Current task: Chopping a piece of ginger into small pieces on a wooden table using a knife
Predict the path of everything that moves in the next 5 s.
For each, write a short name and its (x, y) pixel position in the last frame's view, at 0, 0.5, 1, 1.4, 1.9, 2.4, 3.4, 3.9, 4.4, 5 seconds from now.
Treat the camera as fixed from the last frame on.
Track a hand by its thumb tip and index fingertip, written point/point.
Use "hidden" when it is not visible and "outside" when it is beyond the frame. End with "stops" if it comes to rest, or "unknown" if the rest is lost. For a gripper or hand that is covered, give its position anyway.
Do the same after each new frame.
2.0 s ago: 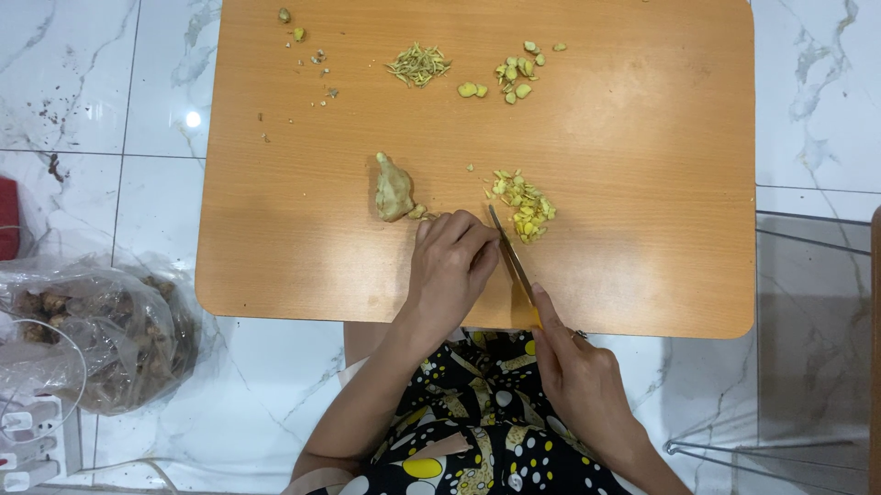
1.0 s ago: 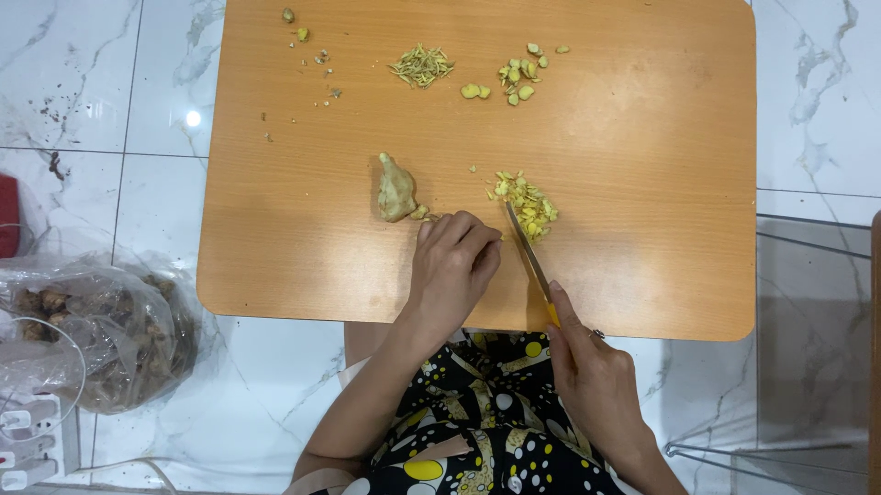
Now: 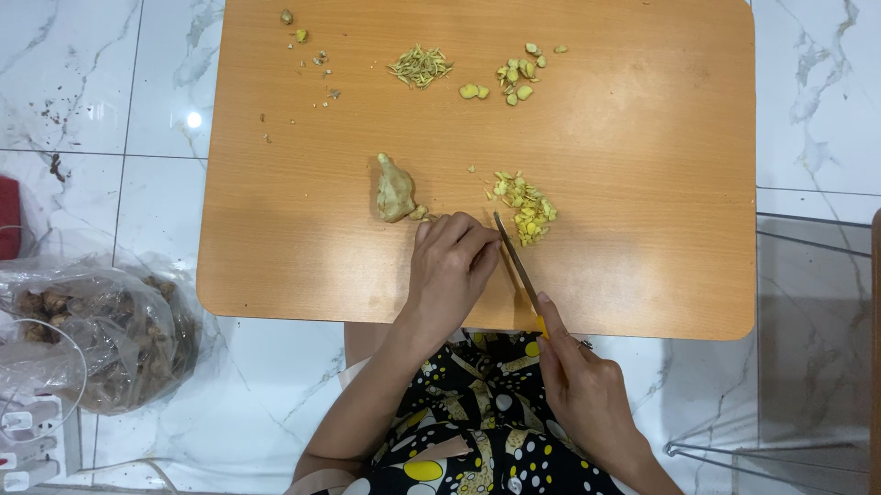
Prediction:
right hand: (546, 350)/(547, 294) (548, 349)/(546, 294) (544, 344)/(544, 291) (551, 332)/(556, 280) (544, 338)/(546, 283) stops

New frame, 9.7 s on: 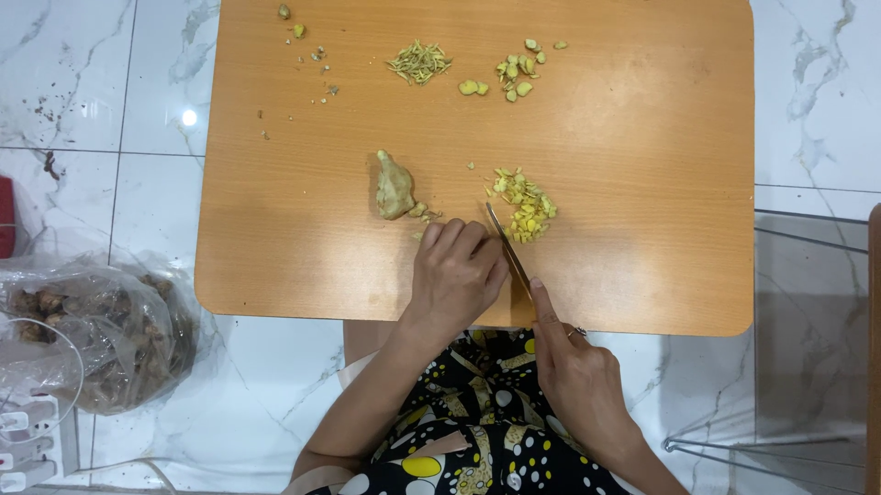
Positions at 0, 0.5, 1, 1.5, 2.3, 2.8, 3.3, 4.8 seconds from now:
knife with yellow handle: (523, 276) (525, 275) (530, 277) (531, 283) (527, 273) (543, 276) (538, 284) (547, 275)
left hand: (497, 245)/(495, 247) (497, 242)/(498, 239) (498, 239)/(499, 239) (498, 241)/(499, 238) (497, 239)/(498, 238) (496, 232)/(499, 229) (492, 225)/(491, 214) (506, 230)/(504, 203)
right hand: (545, 335)/(543, 280) (544, 335)/(545, 281) (551, 339)/(550, 282) (552, 345)/(551, 289) (548, 330)/(549, 277) (559, 335)/(562, 281) (556, 343)/(556, 285) (559, 331)/(563, 277)

